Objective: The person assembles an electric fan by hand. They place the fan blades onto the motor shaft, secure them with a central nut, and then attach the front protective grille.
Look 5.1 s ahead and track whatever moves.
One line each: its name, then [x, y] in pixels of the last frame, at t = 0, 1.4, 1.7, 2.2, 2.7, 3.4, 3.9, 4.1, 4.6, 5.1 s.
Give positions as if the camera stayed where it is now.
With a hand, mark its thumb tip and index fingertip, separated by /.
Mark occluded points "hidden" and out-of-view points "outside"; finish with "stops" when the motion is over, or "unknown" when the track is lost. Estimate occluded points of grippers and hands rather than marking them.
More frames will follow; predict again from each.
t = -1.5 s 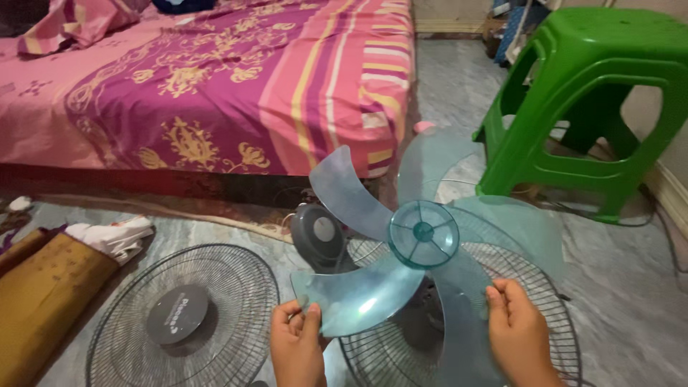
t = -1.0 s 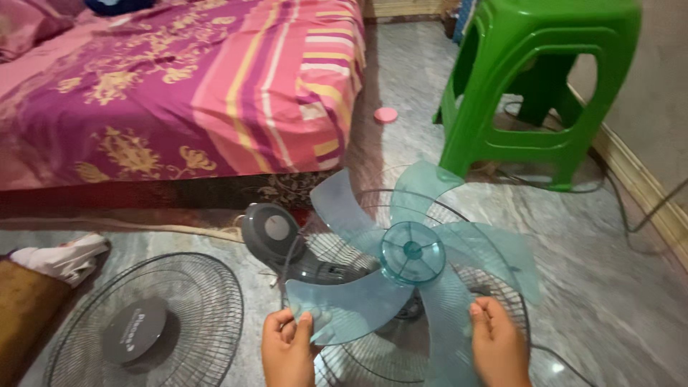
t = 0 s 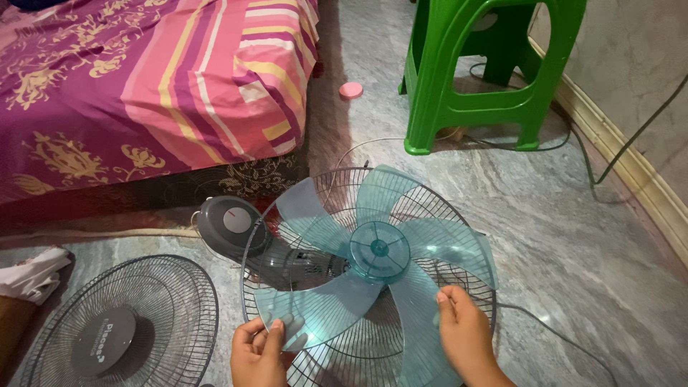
left hand: [277, 324]/[269, 320] [271, 319]/[263, 315] [264, 304]/[255, 301] [262, 300]/[256, 295] [262, 300]/[256, 296] [259, 304]/[252, 297] [259, 304]/[252, 297] [258, 306]/[251, 298] [259, 306]/[255, 297] [268, 297]/[243, 281]
right hand: [441, 297]/[441, 297] [436, 300]/[437, 302] [429, 303]/[431, 310] [425, 306]/[429, 313] [426, 307]/[430, 314] [424, 308]/[427, 314] [421, 309]/[425, 314] [410, 296]/[428, 279] [370, 296]/[388, 227] [373, 295]/[390, 232]

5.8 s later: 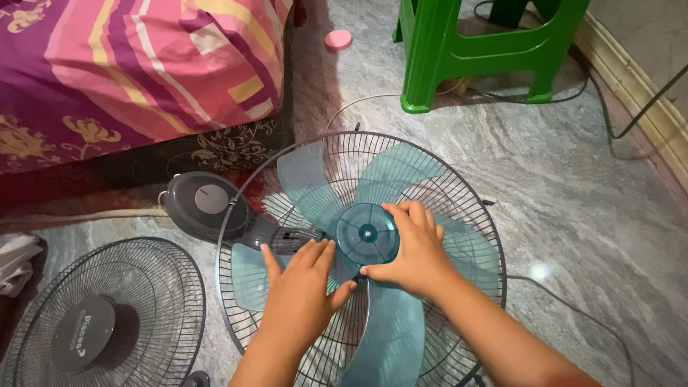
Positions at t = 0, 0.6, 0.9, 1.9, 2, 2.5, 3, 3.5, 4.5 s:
translucent teal five-blade fan rotor: [368, 233] [367, 236] [367, 236] [367, 237] [367, 237] [369, 237] [372, 239] [380, 241] [380, 241]
left hand: [351, 288]/[331, 240] [351, 289]/[331, 242] [350, 289]/[331, 243] [351, 287]/[331, 242] [351, 287]/[331, 242] [349, 287]/[323, 239] [346, 278]/[317, 231] [347, 283]/[321, 235] [348, 293]/[318, 241]
right hand: [366, 275]/[384, 205] [367, 276]/[384, 207] [367, 276]/[384, 207] [365, 276]/[384, 208] [365, 277]/[383, 208] [366, 278]/[386, 203] [389, 237]/[422, 190] [392, 239]/[402, 207] [381, 258]/[391, 223]

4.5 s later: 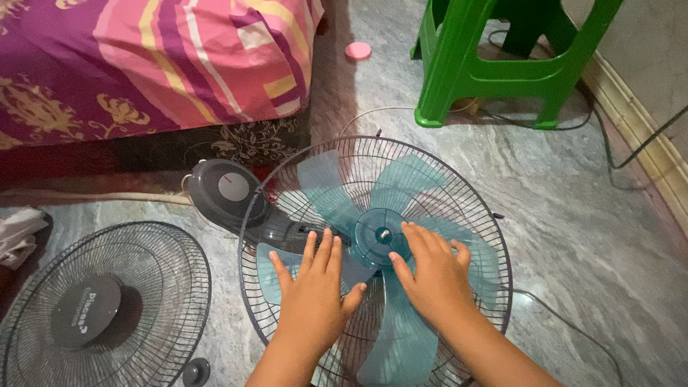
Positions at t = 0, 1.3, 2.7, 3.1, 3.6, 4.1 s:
small gray blade nut cap: [196, 372] hidden [204, 369] [206, 366] [195, 363] [153, 366]
left hand: [360, 289]/[335, 237] [225, 330]/[180, 290] outside/[197, 361] [210, 380]/[200, 361] [199, 376]/[191, 361] [161, 380]/[148, 359]
right hand: [394, 258]/[406, 226] [204, 337]/[189, 286] [219, 381]/[209, 356] [212, 377]/[208, 356] [203, 372]/[198, 352] [165, 375]/[156, 352]

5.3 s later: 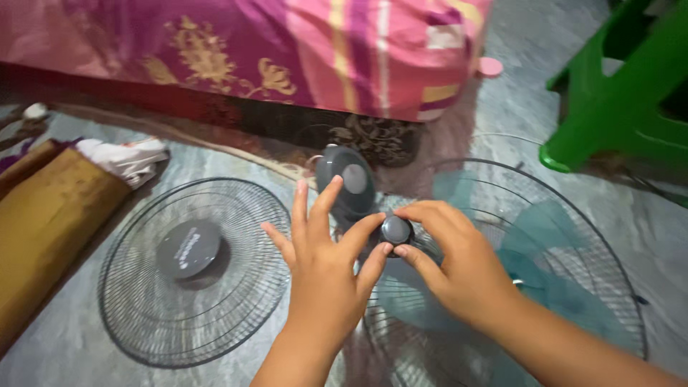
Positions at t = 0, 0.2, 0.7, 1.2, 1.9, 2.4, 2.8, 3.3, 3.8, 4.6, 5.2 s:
translucent teal five-blade fan rotor: [516, 284] [516, 284] [516, 284] [478, 279] [476, 275] [476, 275] stops
small gray blade nut cap: [396, 231] [447, 237] [521, 263] [510, 269] [510, 267] [506, 268] [504, 268] [510, 268] [517, 269] stops
left hand: [388, 250]/[380, 221] [438, 255]/[434, 226] [508, 274]/[510, 248] [499, 316]/[480, 235] [499, 311]/[482, 235] [497, 310]/[485, 235] [501, 313]/[483, 236] [498, 309]/[484, 236] [505, 315]/[483, 236] [504, 312]/[486, 234] [507, 317]/[485, 237]
right hand: [399, 252]/[401, 213] [449, 259]/[457, 222] [521, 281]/[518, 243] [517, 290]/[512, 257] [515, 286]/[511, 254] [509, 285]/[512, 255] [505, 290]/[510, 252] [506, 290]/[513, 252] [525, 291]/[513, 257] [517, 293]/[510, 258] [519, 289]/[508, 258]

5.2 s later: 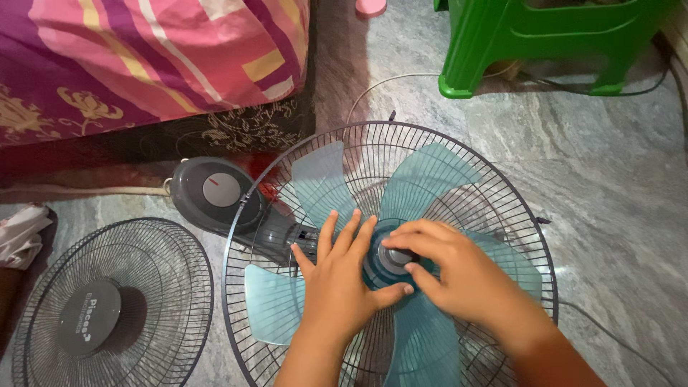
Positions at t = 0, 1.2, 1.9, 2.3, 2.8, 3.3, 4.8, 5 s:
right hand: [405, 269]/[386, 241] [391, 283]/[390, 235] [391, 273]/[409, 240] [392, 267]/[397, 238] [397, 273]/[388, 238] [402, 273]/[389, 238] [393, 267]/[406, 238] [396, 270]/[392, 239]

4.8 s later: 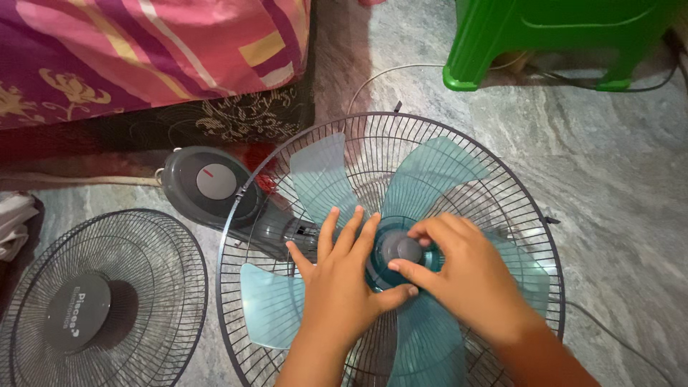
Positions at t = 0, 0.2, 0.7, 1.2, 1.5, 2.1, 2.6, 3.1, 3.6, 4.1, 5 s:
right hand: [398, 268]/[413, 237] [401, 271]/[398, 238] [404, 273]/[392, 234] [401, 276]/[401, 237] [407, 276]/[395, 242] [397, 274]/[406, 236] [396, 272]/[405, 230] [402, 272]/[410, 244] [406, 273]/[404, 241] [412, 281]/[396, 240] [399, 284]/[398, 237]

